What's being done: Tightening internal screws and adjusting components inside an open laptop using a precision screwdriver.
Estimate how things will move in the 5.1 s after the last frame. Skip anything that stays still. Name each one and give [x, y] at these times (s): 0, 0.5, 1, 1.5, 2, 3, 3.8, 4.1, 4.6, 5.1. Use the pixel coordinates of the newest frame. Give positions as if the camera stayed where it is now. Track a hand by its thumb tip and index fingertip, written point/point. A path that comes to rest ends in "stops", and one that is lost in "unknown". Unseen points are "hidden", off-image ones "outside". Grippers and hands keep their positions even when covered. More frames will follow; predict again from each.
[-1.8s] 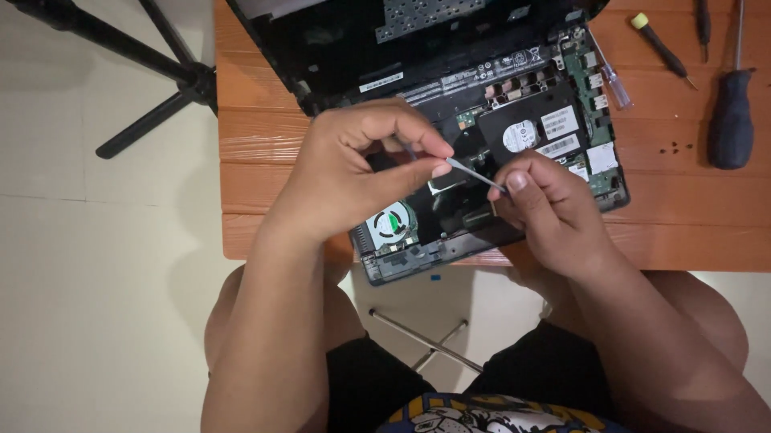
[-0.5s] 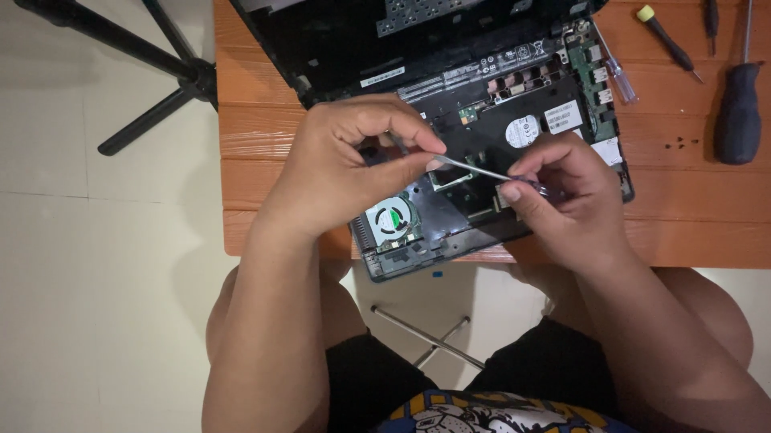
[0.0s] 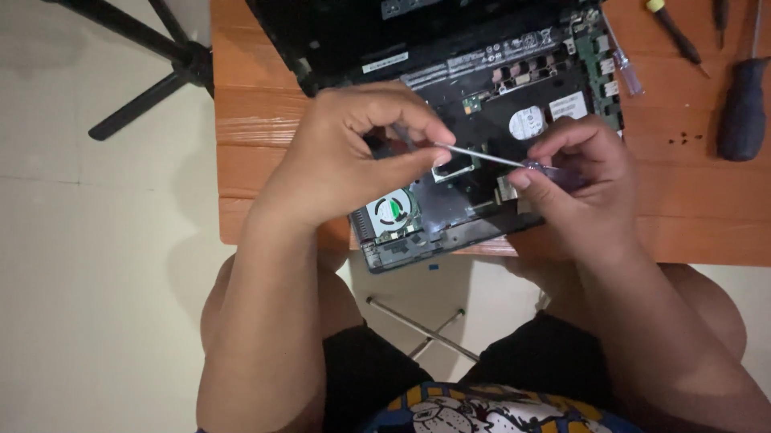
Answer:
purple-handled precision screwdriver: [523, 165] [546, 138] [497, 197] [505, 201] [512, 164] [460, 209] [456, 227] [456, 225] [477, 219] [463, 207]
black plastic insulating sheet: [443, 185] [438, 188] [434, 174] [434, 169] [428, 143] [455, 114] stops
left hand: [450, 152]/[449, 143] [455, 148]/[447, 150] [415, 144]/[407, 149] [421, 147]/[406, 146] [450, 196]/[420, 139] [413, 120]/[403, 130] stops
right hand: [514, 171]/[541, 154] [576, 143]/[562, 128] [482, 200]/[497, 204] [483, 199]/[497, 196] [502, 168]/[518, 158] [447, 215]/[449, 204] [443, 232]/[442, 224] [445, 233]/[448, 221] [472, 212]/[466, 211] [458, 201]/[454, 201]

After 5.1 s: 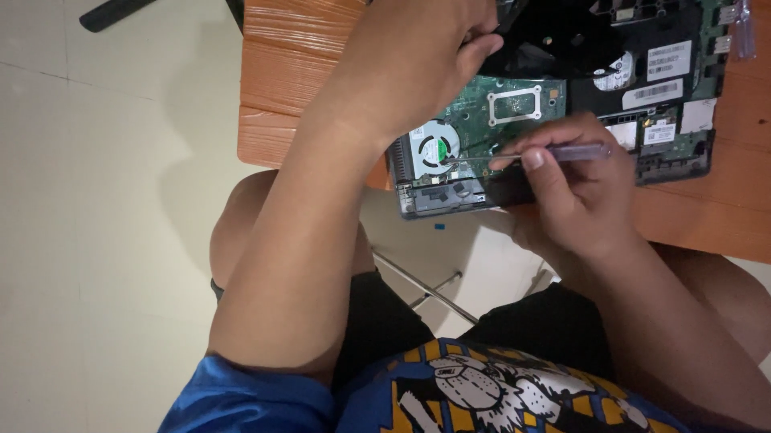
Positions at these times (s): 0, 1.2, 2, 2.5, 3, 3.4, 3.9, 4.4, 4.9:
purple-handled precision screwdriver: [532, 154] [528, 140] [529, 138] [529, 138] [528, 137] [528, 137] [543, 125] [533, 138] [513, 166]
left hand: [492, 41]/[474, 50] [489, 40]/[465, 53] [491, 39]/[472, 50] [493, 40]/[481, 39] [492, 37]/[485, 31] [491, 37]/[468, 51] [493, 32]/[470, 47] stops
right hand: [529, 145]/[522, 145] [521, 129]/[523, 132] [527, 122]/[529, 127] [522, 123]/[522, 130] [523, 124]/[524, 129] [522, 123]/[524, 127] [552, 112]/[539, 116] [530, 129]/[526, 128] [505, 168]/[500, 158]

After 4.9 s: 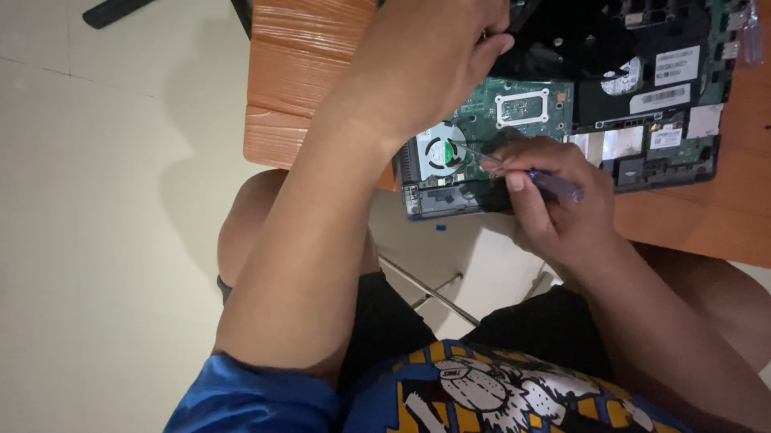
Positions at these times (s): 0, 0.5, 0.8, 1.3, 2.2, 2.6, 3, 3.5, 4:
purple-handled precision screwdriver: [520, 171] [520, 172] [516, 173] [556, 154] [546, 128] [545, 135] [527, 153] [534, 151] [512, 177]
right hand: [513, 172]/[508, 162] [509, 178]/[505, 167] [508, 180]/[503, 167] [552, 151]/[547, 144] [545, 123]/[546, 122] [543, 127]/[543, 130] [516, 158]/[522, 147] [533, 153]/[530, 148] [499, 185]/[493, 172]

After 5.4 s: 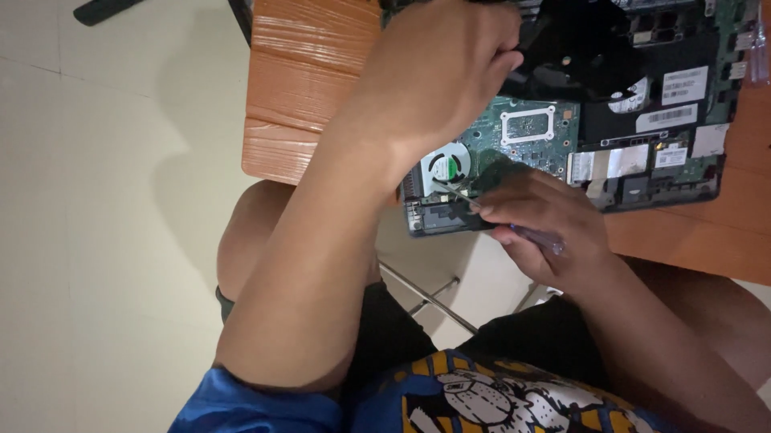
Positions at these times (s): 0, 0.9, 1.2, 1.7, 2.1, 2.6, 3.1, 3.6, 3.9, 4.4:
purple-handled precision screwdriver: [500, 218] [533, 203] [527, 203] [520, 201] [521, 201] [518, 202] [525, 202] [548, 198] [563, 163] [572, 142]
left hand: [510, 55]/[482, 74] [514, 51]/[492, 65] [512, 50]/[495, 60] [512, 50]/[498, 58] [514, 50]/[495, 60] [511, 49]/[494, 63] [514, 48]/[495, 60] [514, 52]/[493, 67] [515, 54]/[496, 63] [515, 53]/[497, 61]
right hand: [494, 231]/[490, 215] [527, 207]/[516, 198] [520, 208]/[513, 196] [505, 212]/[504, 195] [509, 213]/[508, 197] [503, 213]/[506, 197] [515, 212]/[512, 195] [539, 199]/[529, 185] [569, 166]/[555, 154] [582, 133]/[562, 137]

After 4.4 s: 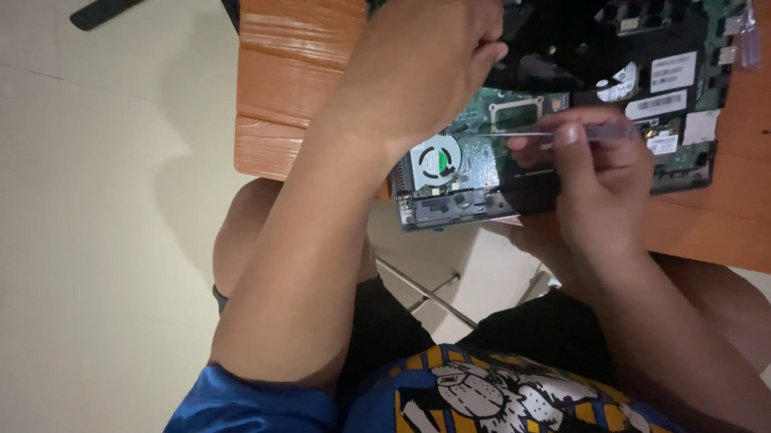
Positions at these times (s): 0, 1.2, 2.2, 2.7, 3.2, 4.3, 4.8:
purple-handled precision screwdriver: [554, 133] [517, 171] [634, 154] [667, 137] [650, 133] [630, 142] [636, 143]
black plastic insulating sheet: [548, 47] [531, 46] [539, 17] [494, 107] [489, 108] [516, 110] [522, 108]
left hand: [496, 47]/[478, 56] [493, 40]/[486, 39] outside/[481, 30] [482, 6]/[442, 49] [472, 65]/[462, 61] [461, 109]/[487, 69] [461, 94]/[484, 80]
right hand: [562, 124]/[545, 129] [507, 182]/[510, 166] [715, 106]/[628, 146] [748, 79]/[657, 129] [712, 73]/[634, 130] [679, 80]/[605, 142] [693, 79]/[612, 141]

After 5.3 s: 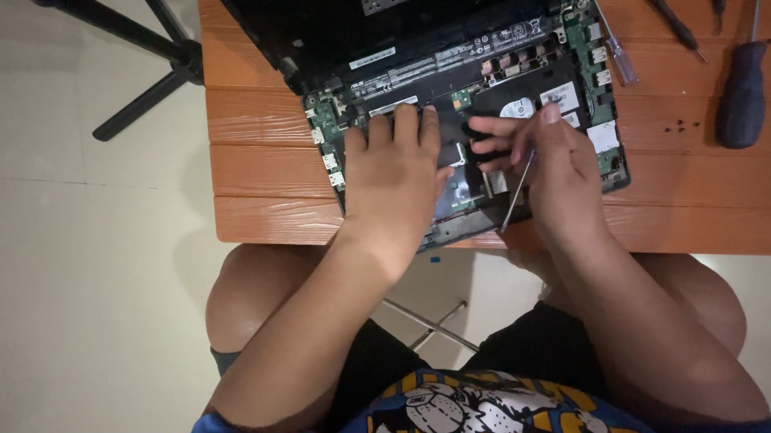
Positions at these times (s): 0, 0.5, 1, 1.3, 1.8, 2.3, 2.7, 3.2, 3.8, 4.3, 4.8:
purple-handled precision screwdriver: [529, 162] [532, 161] [528, 162] [523, 165] [524, 165] [531, 162] [526, 169] [532, 165] [575, 168] [467, 186] [442, 209]
black plastic insulating sheet: [447, 148] [445, 148] [410, 154] [409, 154] [411, 152] [410, 152] [409, 157] [409, 156] [417, 120] [405, 97] [406, 95]
left hand: [447, 170]/[425, 110] [448, 162]/[425, 110] [343, 103]/[329, 113] [339, 109]/[318, 143] [354, 142]/[341, 144] [353, 139]/[343, 145] [366, 161]/[382, 112] [371, 186]/[395, 136] [376, 129]/[374, 130] [355, 117]/[358, 130] [357, 115]/[357, 132]
right hand: [550, 107]/[515, 164] [555, 102]/[521, 161] [541, 107]/[512, 168] [531, 112]/[508, 169] [533, 111]/[509, 167] [541, 107]/[514, 169] [528, 113]/[514, 173] [534, 103]/[521, 168] [617, 112]/[567, 159] [475, 187]/[455, 183] [444, 215]/[423, 203]

